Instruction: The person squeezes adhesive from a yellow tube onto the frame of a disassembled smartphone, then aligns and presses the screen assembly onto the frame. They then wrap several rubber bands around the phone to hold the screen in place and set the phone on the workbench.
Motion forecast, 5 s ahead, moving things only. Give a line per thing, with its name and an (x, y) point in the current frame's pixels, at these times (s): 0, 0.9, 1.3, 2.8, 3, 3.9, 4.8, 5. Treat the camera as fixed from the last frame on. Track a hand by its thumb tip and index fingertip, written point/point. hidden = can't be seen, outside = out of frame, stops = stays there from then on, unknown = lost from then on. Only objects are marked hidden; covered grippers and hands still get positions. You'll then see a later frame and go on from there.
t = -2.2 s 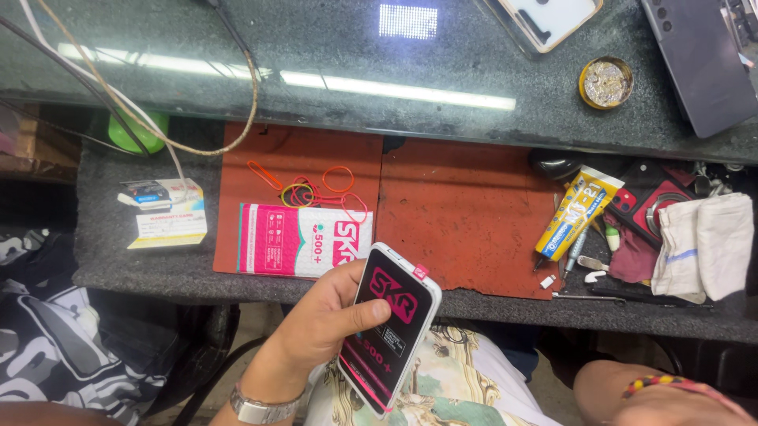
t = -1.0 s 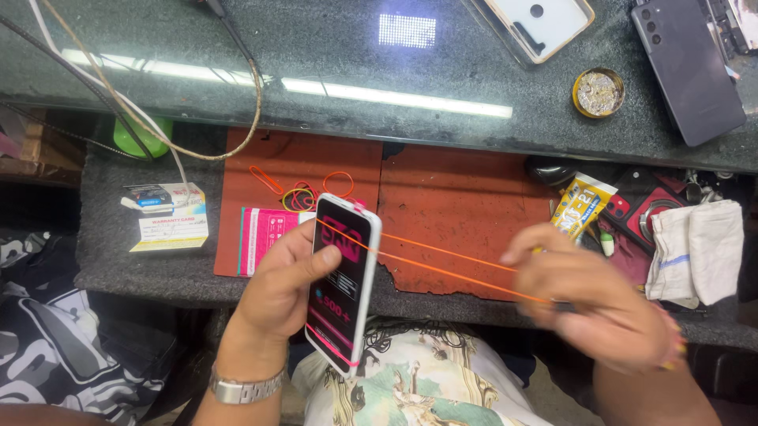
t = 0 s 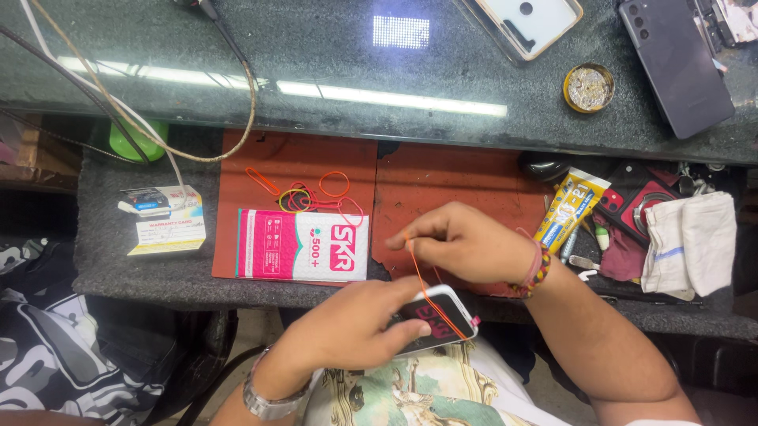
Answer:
white smartphone with printed screen film: (424, 324) (411, 267) (434, 323) (343, 245) (352, 247) (416, 265) (332, 252) (320, 233)
orange rubber band: (431, 296) (490, 229) (437, 305) (285, 228) (286, 233) (398, 330) (340, 326) (346, 304)
pink rubber band: (351, 212) (351, 212) (351, 212) hidden hidden (515, 221) (402, 250) (452, 239)
left hand: (417, 326)/(416, 296) (409, 272)/(410, 242) (427, 338)/(418, 314) (297, 242)/(306, 211) (304, 251)/(313, 208) (418, 310)/(451, 261) (300, 280)/(383, 203) (269, 241)/(338, 166)
right hand: (412, 255)/(395, 258) (504, 258)/(480, 186) (450, 332)/(434, 307) unknown

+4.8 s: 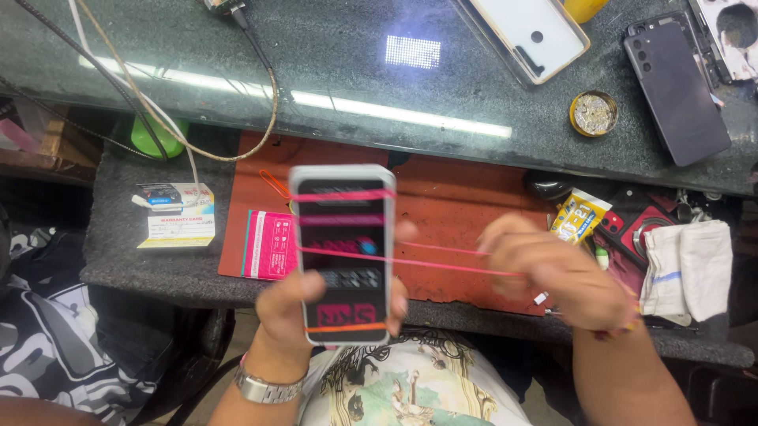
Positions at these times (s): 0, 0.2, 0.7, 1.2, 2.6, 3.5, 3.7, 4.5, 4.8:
white smartphone with printed screen film: (343, 254) (332, 237) (428, 291) (455, 342) (320, 287) (355, 298) (357, 287) (408, 279) (422, 307)
orange rubber band: (347, 328) (353, 307) (383, 344) hidden (335, 340) (358, 371) (363, 354) (406, 333) (413, 354)
pink rubber band: (409, 258) (457, 251) (488, 274) hidden (320, 290) (362, 311) (363, 288) (404, 284) (418, 315)
orange rubber band: (275, 185) (275, 185) (275, 185) (275, 185) (290, 189) (416, 282) (468, 278) (448, 303) (464, 288)
left hand: (312, 279)/(394, 211) (282, 241)/(352, 173) (405, 314)/(442, 318) (448, 340)/(443, 368) (331, 291)/(331, 274) (346, 298)/(375, 277) (356, 280)/(376, 265) (420, 291)/(421, 268) (428, 324)/(430, 298)
right hand: (540, 271)/(517, 302) (676, 289)/(652, 320) (477, 319)/(458, 214) (465, 356)/(448, 338) (308, 196)/(316, 189) (455, 290)/(440, 294) (570, 280)/(539, 301) (428, 330)/(417, 253) (484, 259)/(458, 222)

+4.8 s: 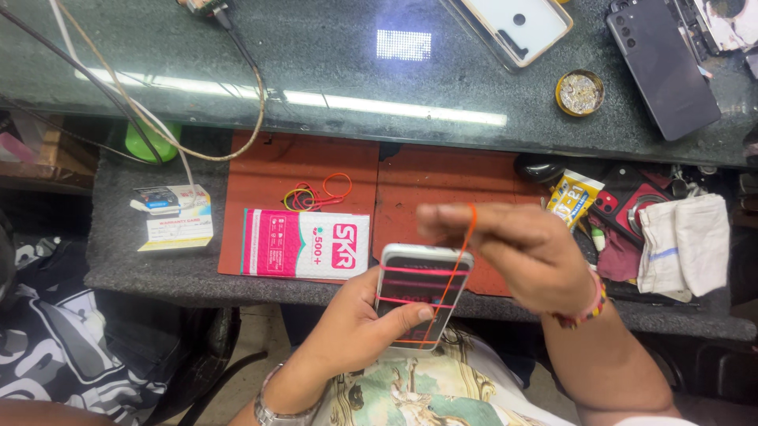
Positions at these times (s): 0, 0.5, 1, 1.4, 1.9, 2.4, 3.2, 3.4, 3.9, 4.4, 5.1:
white smartphone with printed screen film: (419, 296) (328, 196) (310, 162) (296, 147) (441, 250) (382, 235) (407, 288) (318, 199) (285, 139) (379, 205) (441, 256)
orange rubber band: (412, 342) (350, 256) (335, 196) (382, 191) (399, 247) (413, 293) (412, 351) (357, 262) (323, 166) hidden hidden
pink rubber band: (415, 303) (320, 185) (295, 142) (279, 135) (342, 201) (388, 249) (406, 292) (307, 194) (259, 107) hidden hidden
orange rubber band: (454, 272) (358, 221) (369, 232) (411, 205) (625, 210) (457, 266) (423, 295) (341, 221) (390, 214) (436, 232) (485, 244)
left hand: (425, 312)/(427, 287) (324, 177)/(337, 167) (277, 135)/(297, 121) (273, 148)/(276, 105) (449, 280)/(455, 245) (416, 246)/(398, 214) (424, 307)/(427, 266) (310, 189)/(324, 169) (245, 114)/(262, 95) (421, 227)/(402, 172) (433, 290)/(440, 254)
right hand: (476, 244)/(448, 209) (403, 348)/(401, 326) outside (541, 287)/(482, 167) (576, 227)/(543, 149) (420, 278)/(401, 241) (408, 259)/(385, 257) (424, 323)/(409, 314) (641, 395)/(599, 401) (446, 280)/(420, 198) (478, 270)/(458, 233)

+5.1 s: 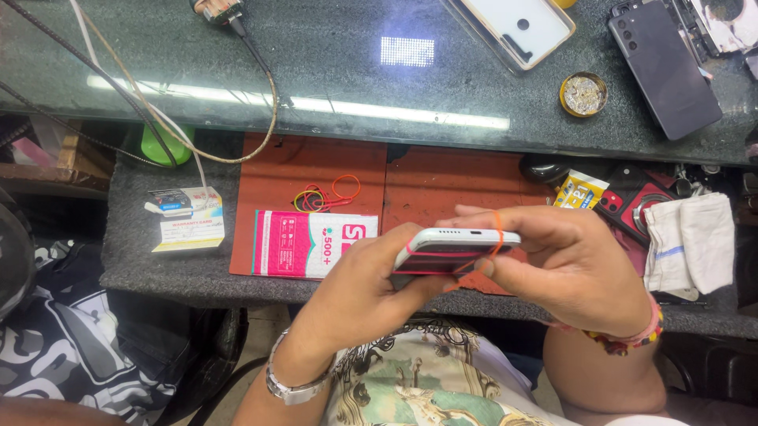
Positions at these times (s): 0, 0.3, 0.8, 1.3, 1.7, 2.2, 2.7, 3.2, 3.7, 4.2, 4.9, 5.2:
white smartphone with printed screen film: (450, 254) (422, 267) (376, 256) (329, 290) (295, 271) (289, 264) (338, 255) (359, 291) (402, 256) (431, 308) (284, 195) (284, 175)
orange rubber band: hidden hidden (388, 197) (307, 263) (261, 248) (258, 242) (315, 210) (347, 239) (389, 234) (434, 284) (222, 146) (216, 132)
pink rubber band: hidden hidden (372, 279) (361, 306) (329, 284) (326, 275) (361, 278) (380, 323) (438, 279) (426, 334) (291, 192) (283, 176)
orange rubber band: (495, 239) (447, 266) (370, 242) (311, 297) (276, 283) (271, 278) (317, 263) (335, 275) (372, 261) (407, 295) (266, 215) (279, 207)
pink rubber band: (314, 196) (314, 196) (314, 196) (321, 194) (326, 193) (332, 191) (387, 223) (476, 275) (462, 281) (448, 243) (363, 269) (386, 246)
left hand: (443, 288)/(449, 252) (420, 293)/(430, 252) (339, 308)/(360, 279) (349, 304)/(347, 276) (319, 281)/(314, 257) (316, 273)/(298, 231) (352, 269)/(357, 250) (368, 309)/(383, 279) (430, 284)/(430, 255) (440, 340)/(455, 313) (263, 178)/(284, 160) (250, 158)/(282, 137)
right hand: (486, 268)/(467, 232) (460, 296)/(455, 248) (403, 215)/(389, 179) (316, 196)/(323, 191) (321, 203)/(331, 193) (338, 182)/(342, 175) (385, 259)/(386, 245) (569, 278)/(558, 302) (451, 322)/(436, 235) (456, 210)/(424, 188) (484, 416)/(490, 379) (620, 414)/(598, 407)

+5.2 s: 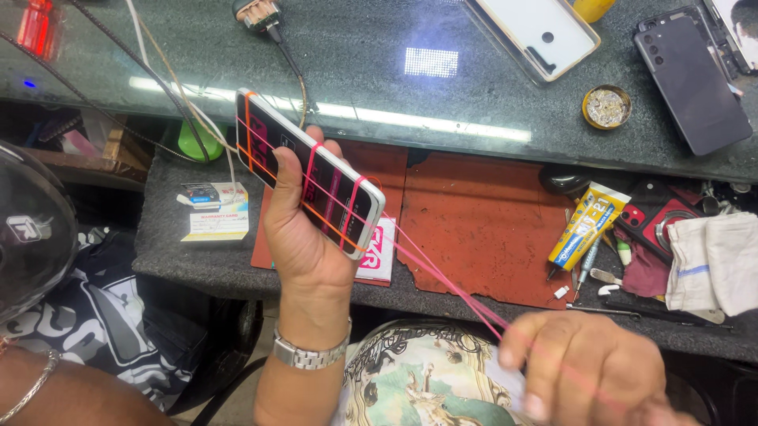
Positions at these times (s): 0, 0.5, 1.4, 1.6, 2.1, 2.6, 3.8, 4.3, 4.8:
white smartphone with printed screen film: (309, 173) (349, 190) (470, 258) (463, 257) (454, 258) (437, 286) (417, 287) (429, 270) (443, 276)
orange rubber band: (249, 130) (291, 172) (445, 262) (437, 261) (441, 258) (434, 241) (412, 235) (423, 226) (440, 235)
pink rubber band: (308, 174) hidden hidden hidden hidden (438, 314) (420, 309) (429, 294) (440, 300)
orange rubber band: (302, 204) (302, 210) (424, 257) (420, 255) (431, 250) (412, 279) (398, 291) (410, 274) (425, 281)
pink rubber band: (403, 246) (515, 243) (530, 249) (515, 248) (500, 250) (446, 289) (433, 285) (440, 265) (453, 273)
left hand: (279, 155)/(309, 137) (400, 209)/(401, 168) (461, 288)/(472, 260) (454, 291)/(465, 254) (443, 297)/(448, 264) (432, 294)/(456, 254) (332, 240)/(448, 258) (355, 217)/(448, 220) (380, 230)/(460, 241)
right hand: outside/(611, 420) (524, 290)/(460, 177) (498, 279)/(496, 220) (495, 277)/(483, 227) (493, 267)/(472, 234) (467, 257)/(461, 240) (577, 262)/(498, 248) (461, 342)/(442, 291) (495, 258)/(442, 260)

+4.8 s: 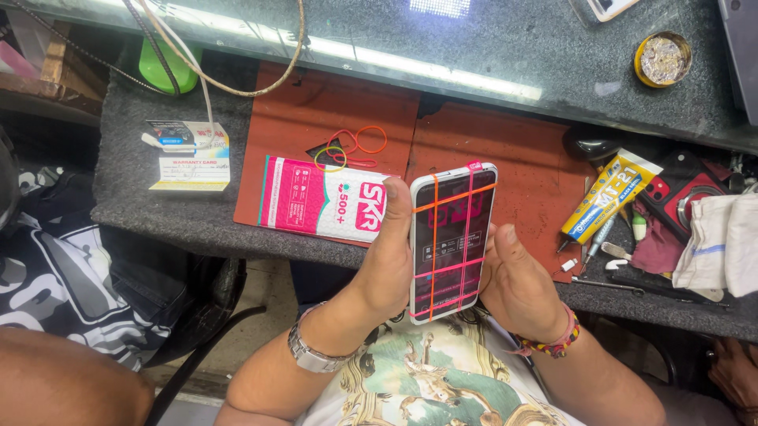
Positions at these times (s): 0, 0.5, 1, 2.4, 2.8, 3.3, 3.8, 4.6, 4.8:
orange rubber band: (454, 198) (453, 196) (448, 194) (444, 195) (454, 210) (435, 195) (435, 192) (434, 183) (439, 184)
orange rubber band: (434, 247) (432, 249) (429, 252) (429, 246) (437, 252) (421, 249) (419, 250) (418, 241) (422, 240)
left hand: (387, 188)/(474, 205) (386, 177)/(478, 193) (380, 170)/(477, 182) (371, 189)/(465, 193) (384, 212)/(476, 215) (365, 182)/(461, 187) (362, 176)/(465, 186) (362, 164)/(463, 178) (368, 166)/(464, 178)
right hand: (509, 226)/(449, 225) (478, 228)/(478, 212) (463, 358)/(517, 192) (460, 269)/(438, 251) (443, 279)/(435, 245) (449, 303)/(429, 257) (479, 305)/(433, 262) (462, 313)/(434, 258) (454, 292)/(433, 257)

